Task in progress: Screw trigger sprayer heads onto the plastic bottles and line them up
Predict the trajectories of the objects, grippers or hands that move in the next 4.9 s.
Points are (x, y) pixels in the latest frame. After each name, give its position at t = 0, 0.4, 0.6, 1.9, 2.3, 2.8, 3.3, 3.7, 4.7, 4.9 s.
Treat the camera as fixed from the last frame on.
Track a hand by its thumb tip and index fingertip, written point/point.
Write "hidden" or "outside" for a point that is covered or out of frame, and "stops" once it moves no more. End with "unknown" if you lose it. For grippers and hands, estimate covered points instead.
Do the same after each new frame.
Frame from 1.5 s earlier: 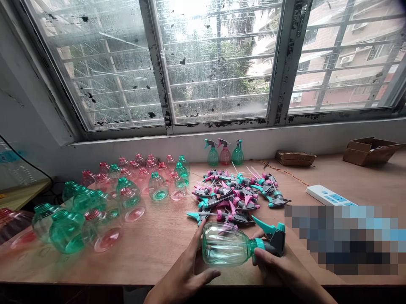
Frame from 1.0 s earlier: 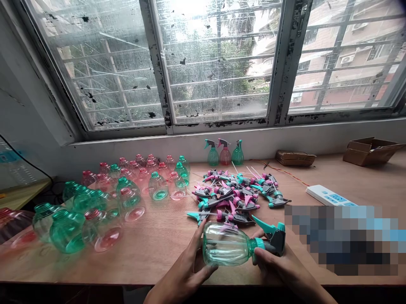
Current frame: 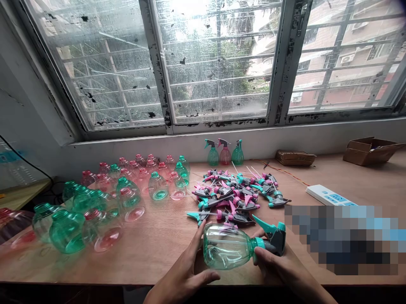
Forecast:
left hand: (215, 277)/(204, 219) (215, 272)/(204, 218) (216, 275)/(202, 217) (217, 275)/(205, 217) (217, 272)/(205, 217) (217, 269)/(206, 218) (216, 276)/(208, 219) (215, 267)/(206, 219) (216, 274)/(203, 217) (217, 274)/(206, 219)

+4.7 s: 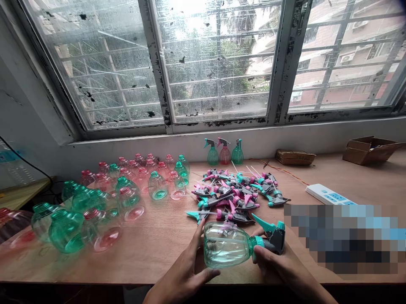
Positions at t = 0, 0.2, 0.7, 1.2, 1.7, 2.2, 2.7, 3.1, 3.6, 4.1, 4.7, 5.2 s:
left hand: (215, 273)/(202, 216) (216, 273)/(206, 218) (216, 272)/(206, 218) (216, 270)/(205, 218) (215, 270)/(207, 219) (214, 265)/(206, 219) (214, 268)/(207, 219) (215, 271)/(205, 219) (214, 269)/(206, 220) (214, 271)/(206, 220) (217, 270)/(206, 219) (210, 259)/(202, 218)
right hand: (254, 244)/(253, 241) (254, 244)/(253, 241) (254, 244)/(253, 241) (254, 245)/(253, 242) (254, 245)/(254, 241) (254, 244)/(253, 240) (255, 242)/(253, 240) (255, 242)/(254, 239) (254, 244)/(254, 243) (254, 246)/(254, 244) (253, 247)/(254, 246) (252, 239)/(253, 250)

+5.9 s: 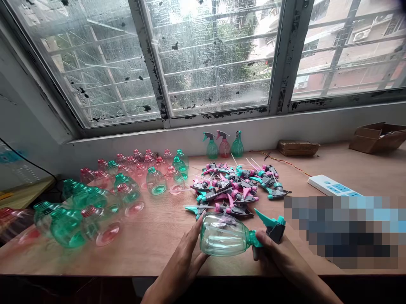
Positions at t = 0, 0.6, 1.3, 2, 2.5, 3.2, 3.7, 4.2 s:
clear green plastic bottle: (225, 235) (225, 233) (221, 237) (221, 239) (222, 243) (218, 247) (220, 249) (216, 251)
teal and gray trigger sprayer head: (273, 231) (274, 235) (268, 246) (271, 247) (269, 240) (266, 248) (266, 242) (266, 254)
left hand: (208, 251)/(202, 217) (202, 247)/(204, 220) (199, 241)/(203, 225) (204, 258)/(203, 221) (214, 277)/(206, 218) (214, 283)/(204, 227) (219, 291)/(205, 228) (214, 291)/(207, 226)
right hand: (254, 230)/(256, 256) (254, 230)/(254, 253) (246, 247)/(247, 241) (246, 248)/(247, 242) (248, 247)/(249, 242) (246, 256)/(243, 248) (247, 248)/(248, 257) (246, 258)/(241, 251)

